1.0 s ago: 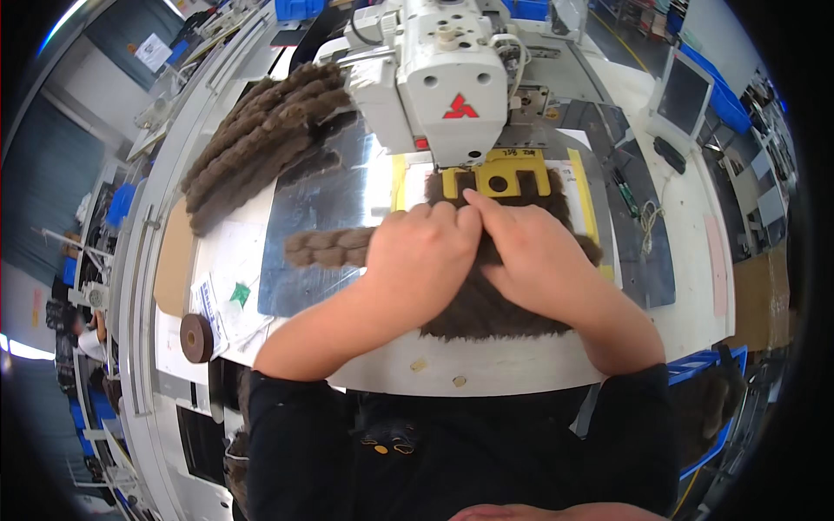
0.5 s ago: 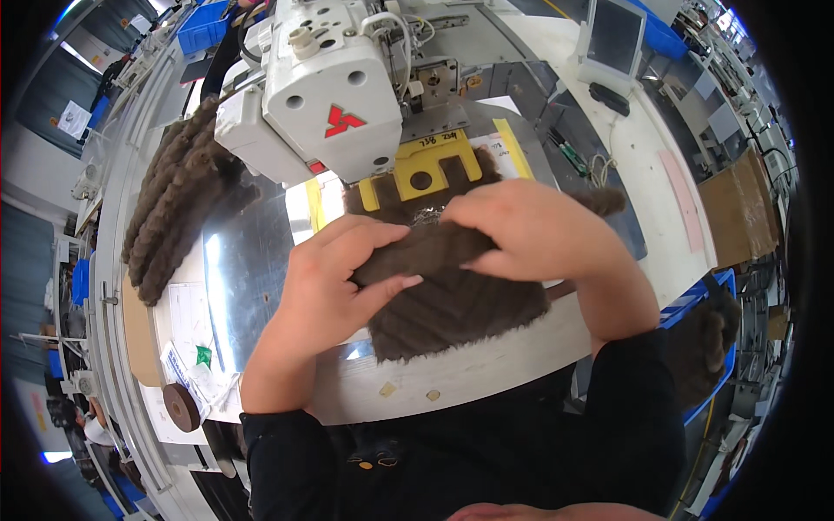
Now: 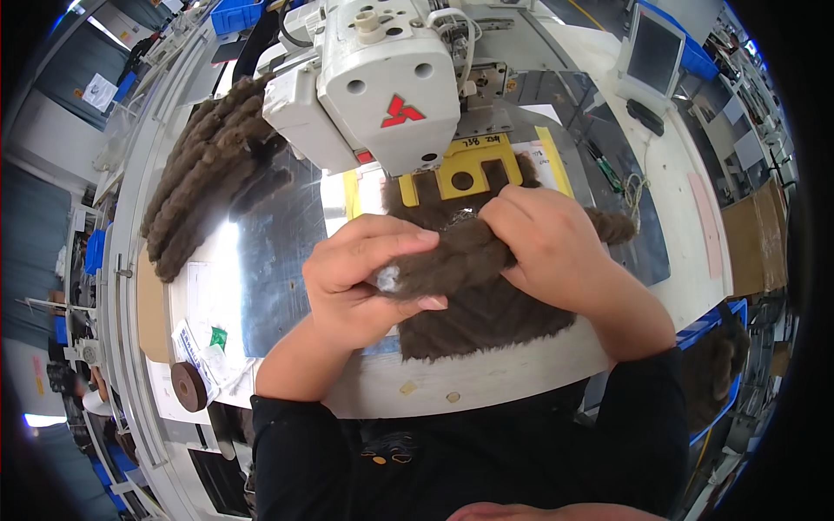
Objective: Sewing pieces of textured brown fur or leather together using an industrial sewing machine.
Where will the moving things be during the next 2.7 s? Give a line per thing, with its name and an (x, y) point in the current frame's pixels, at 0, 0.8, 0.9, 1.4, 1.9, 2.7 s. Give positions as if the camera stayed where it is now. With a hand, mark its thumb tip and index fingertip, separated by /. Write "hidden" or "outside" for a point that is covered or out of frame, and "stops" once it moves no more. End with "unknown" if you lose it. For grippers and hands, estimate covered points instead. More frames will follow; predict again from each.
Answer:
long brown fur strip: (482, 250) (403, 244) (387, 237) (453, 316) (488, 345) (479, 323)
left hand: (444, 300)/(431, 236) (308, 215)/(312, 184) (287, 204)/(293, 177) (436, 258)/(434, 225) (438, 286)/(451, 262) (470, 266)/(472, 242)
right hand: (499, 257)/(496, 229) (491, 291)/(497, 249) (489, 304)/(497, 262) (435, 305)/(432, 276) (471, 304)/(452, 263) (476, 261)/(479, 240)

